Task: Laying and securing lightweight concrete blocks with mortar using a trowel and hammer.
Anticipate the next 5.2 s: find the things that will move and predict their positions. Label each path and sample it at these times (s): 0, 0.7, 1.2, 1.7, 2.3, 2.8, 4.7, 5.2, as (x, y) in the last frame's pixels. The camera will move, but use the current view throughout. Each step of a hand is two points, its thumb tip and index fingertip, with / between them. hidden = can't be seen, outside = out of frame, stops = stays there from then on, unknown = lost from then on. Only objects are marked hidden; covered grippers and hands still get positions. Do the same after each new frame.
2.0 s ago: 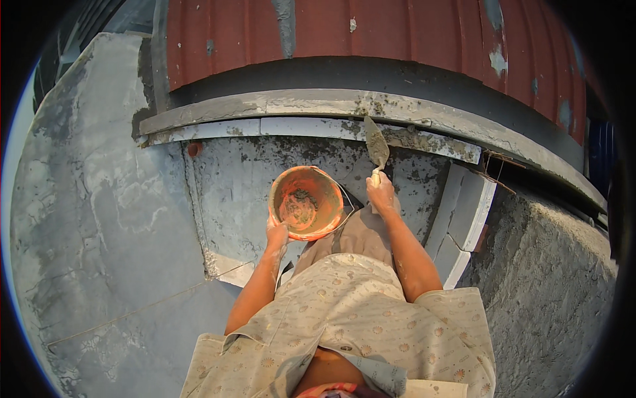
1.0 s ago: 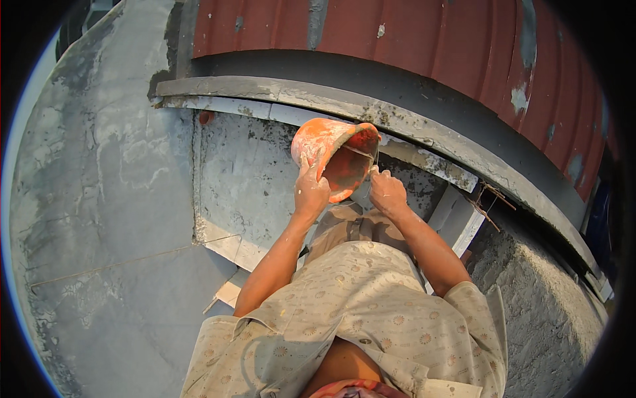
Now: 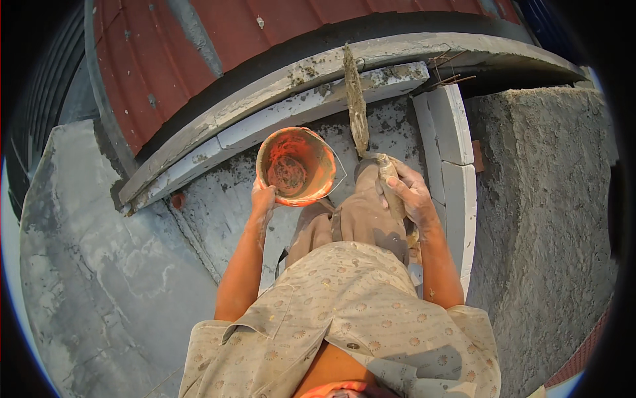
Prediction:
nearly empty orange bucket: (296, 166) (340, 181) (355, 171) stops
orange bucket of wet mortar: hidden (411, 229) (415, 231) (438, 252) (384, 273) (292, 236) (184, 206) (218, 285)
wooden-handled masonry trowel: (362, 137) (391, 248) (394, 271) (406, 247) (381, 244) (363, 151) (300, 185) (326, 159)
left hand: (274, 187)/(267, 170) (319, 185)/(319, 173) (385, 216)/(377, 213) (398, 210)/(385, 210) (353, 185)/(349, 193) (256, 154)/(273, 173) (230, 238)/(251, 226) (230, 198)/(250, 195)
right hand: (389, 179)/(377, 162) (377, 264)/(378, 265) (383, 285)/(382, 285) (408, 274)/(413, 262) (381, 258)/(379, 248) (405, 186)/(387, 161) (326, 181)/(336, 207) (370, 163)/(357, 148)

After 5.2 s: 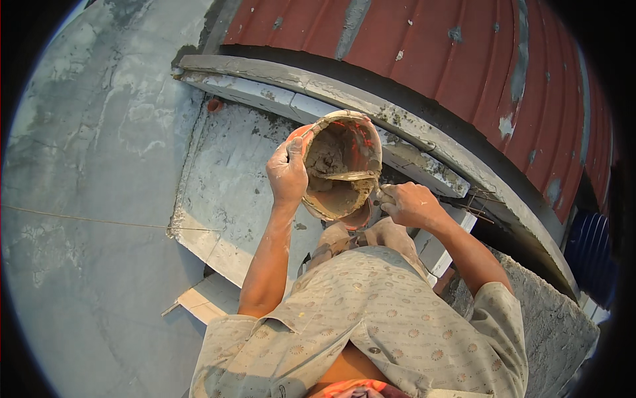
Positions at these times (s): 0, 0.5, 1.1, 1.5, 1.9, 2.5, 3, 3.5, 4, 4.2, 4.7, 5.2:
orange bucket of wet mortar: (336, 165) (365, 157) (363, 182) (358, 195) (358, 202) (363, 200) (358, 204) (338, 208) (339, 208) (346, 207) (353, 189) (356, 177)
wooden-handled masonry trowel: (366, 179) (380, 190) (408, 189) (427, 174) (414, 164) (457, 185) (418, 167) (408, 161) (412, 149) (419, 150) (393, 182) (394, 174)
left hand: (299, 137)/(307, 149) (361, 162)/(357, 164) (324, 169)/(333, 173) (317, 188)/(324, 192) (318, 198)/(324, 204) (324, 195)/(330, 201) (319, 198)/(325, 202) (301, 202)/(307, 207) (303, 200)/(309, 206) (310, 197)/(316, 203) (331, 165)/(332, 173) (352, 144)/(350, 150)
right hand: (389, 207)/(389, 192) (395, 204)/(395, 201) (431, 202)/(429, 204) (438, 189)/(438, 193) (414, 191)/(418, 182) (460, 204)/(464, 193) (425, 194)/(428, 182) (418, 184)/(419, 172) (417, 164)/(418, 156) (425, 166)/(427, 159) (404, 212)/(404, 201) (407, 181)/(407, 173)

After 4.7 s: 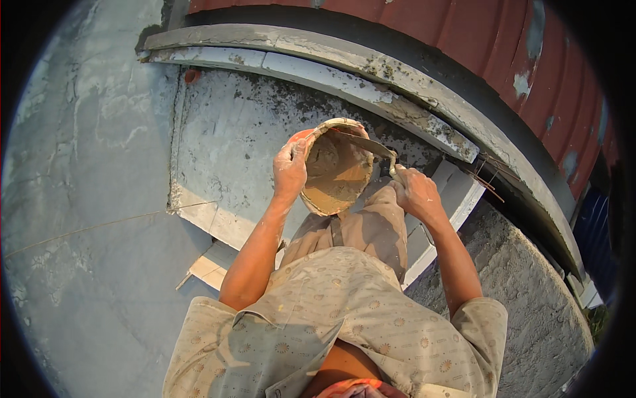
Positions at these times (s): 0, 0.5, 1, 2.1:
orange bucket of wet mortar: (332, 165) (326, 160) (365, 152) (364, 144)
wooden-handled masonry trowel: (383, 152) (380, 145) (362, 185) (459, 144)
left hand: (301, 141)/(306, 147) (315, 121)/(317, 125) (341, 105)/(339, 125) (323, 129)/(328, 135)
right hand: (396, 188)/(396, 174) (397, 154)/(397, 144) (383, 208)/(380, 191) (459, 155)/(463, 160)

